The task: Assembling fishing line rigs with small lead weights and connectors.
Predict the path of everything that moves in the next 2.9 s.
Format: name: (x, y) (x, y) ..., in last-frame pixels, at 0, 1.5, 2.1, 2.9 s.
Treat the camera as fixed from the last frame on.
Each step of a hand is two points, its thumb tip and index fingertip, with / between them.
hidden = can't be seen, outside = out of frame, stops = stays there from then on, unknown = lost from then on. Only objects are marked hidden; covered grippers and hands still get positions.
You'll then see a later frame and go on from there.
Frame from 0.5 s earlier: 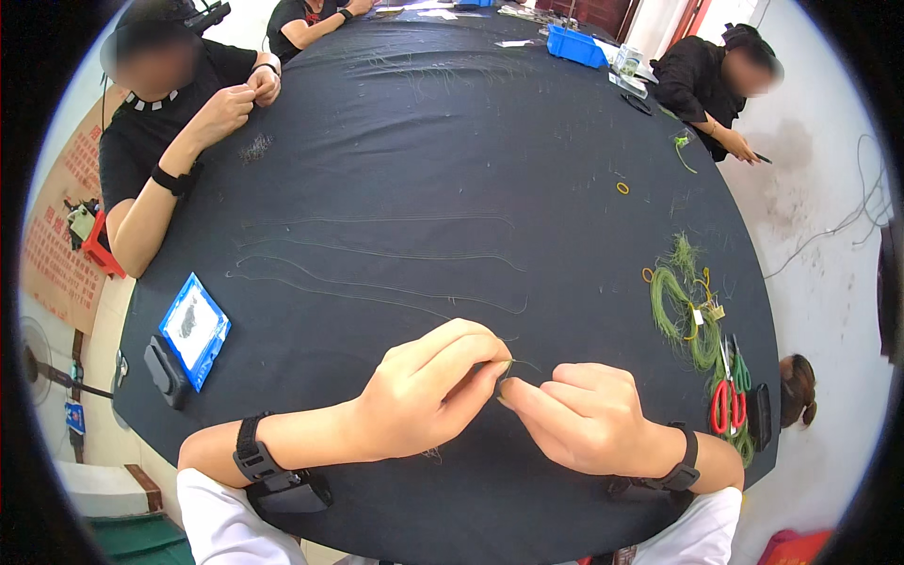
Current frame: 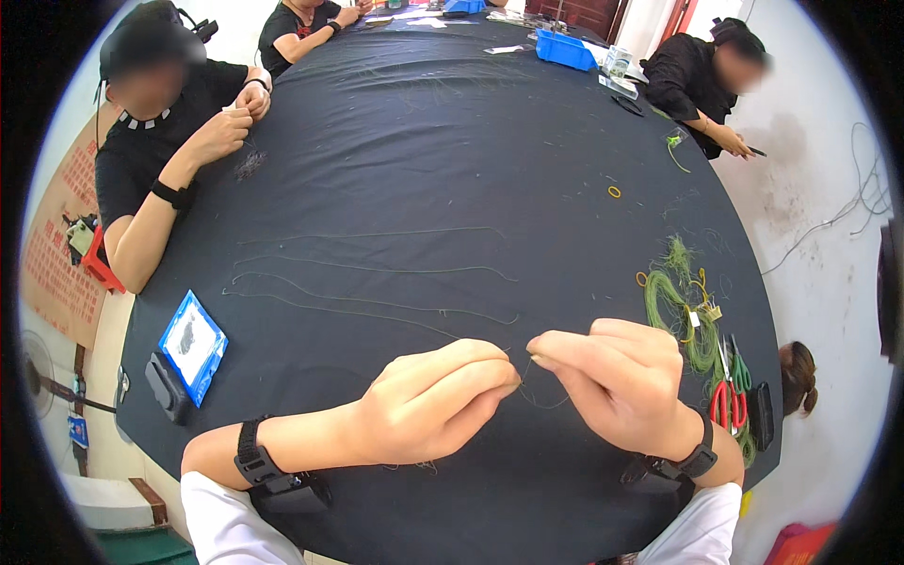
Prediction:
thin green fishing line with hook: (531, 393) (520, 337) (522, 359) (523, 375)
left hand: (496, 382)/(508, 370) (484, 338)/(488, 328) (490, 352)/(499, 342) (495, 358)/(509, 348)
right hand: (552, 362)/(544, 339) (546, 359)/(548, 345) (542, 391)/(543, 367) (554, 422)/(539, 387)

